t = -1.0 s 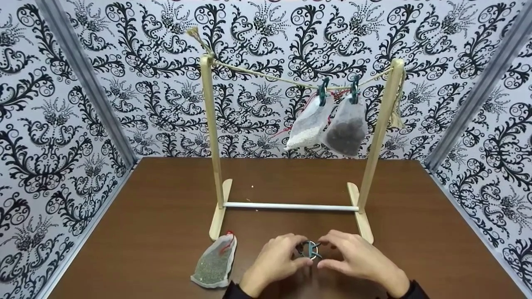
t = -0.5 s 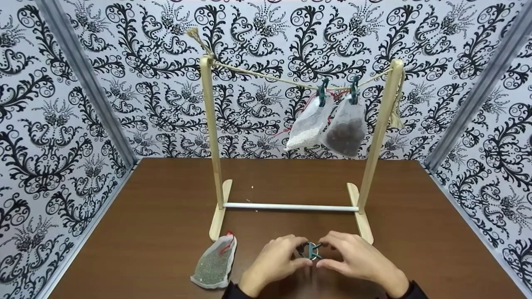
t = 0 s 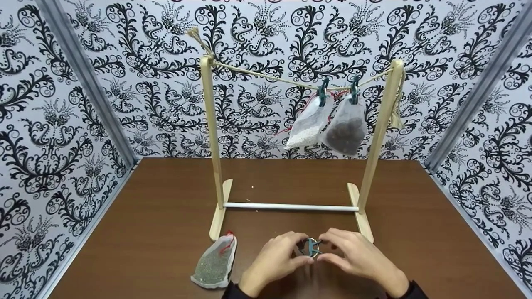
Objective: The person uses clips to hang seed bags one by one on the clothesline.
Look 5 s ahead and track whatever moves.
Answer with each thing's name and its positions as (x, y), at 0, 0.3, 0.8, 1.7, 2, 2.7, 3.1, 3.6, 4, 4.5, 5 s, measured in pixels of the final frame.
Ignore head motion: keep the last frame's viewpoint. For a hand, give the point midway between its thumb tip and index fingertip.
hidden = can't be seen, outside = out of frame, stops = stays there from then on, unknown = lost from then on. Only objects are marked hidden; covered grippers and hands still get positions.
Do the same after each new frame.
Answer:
teal clip with metal ring: (313, 248) (314, 245) (316, 238) (316, 239) (316, 239) (317, 239) (316, 239) (317, 240) (316, 240) (325, 224) (324, 192)
mesh bag of green seeds: (214, 263) (214, 263) (214, 263) (214, 263) (214, 263) (222, 263) (224, 262) (229, 257) (242, 242) (255, 223) (260, 178)
left hand: (313, 252) (313, 250) (272, 227) (228, 240) (225, 243) (220, 250) (222, 248) (232, 240) (240, 229) (249, 210) (248, 168)
right hand: (320, 252) (322, 250) (325, 245) (326, 246) (325, 246) (325, 247) (326, 247) (326, 246) (326, 243) (337, 229) (336, 199)

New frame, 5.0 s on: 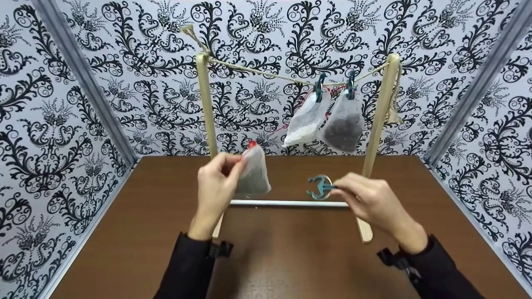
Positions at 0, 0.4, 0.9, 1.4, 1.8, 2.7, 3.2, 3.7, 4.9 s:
teal clip with metal ring: (321, 188) (310, 159) (294, 117) (274, 85) (270, 76) (262, 81) (262, 83) stops
mesh bag of green seeds: (252, 173) (249, 145) (248, 122) (252, 109) (252, 105) (255, 106) (255, 108) (253, 116) (258, 121)
left hand: (245, 164) (241, 135) (236, 110) (241, 96) (241, 92) (244, 91) (243, 95) (244, 103) unknown
right hand: (333, 194) (324, 165) (307, 127) (289, 96) (283, 84) (276, 85) (274, 86) (275, 96) unknown

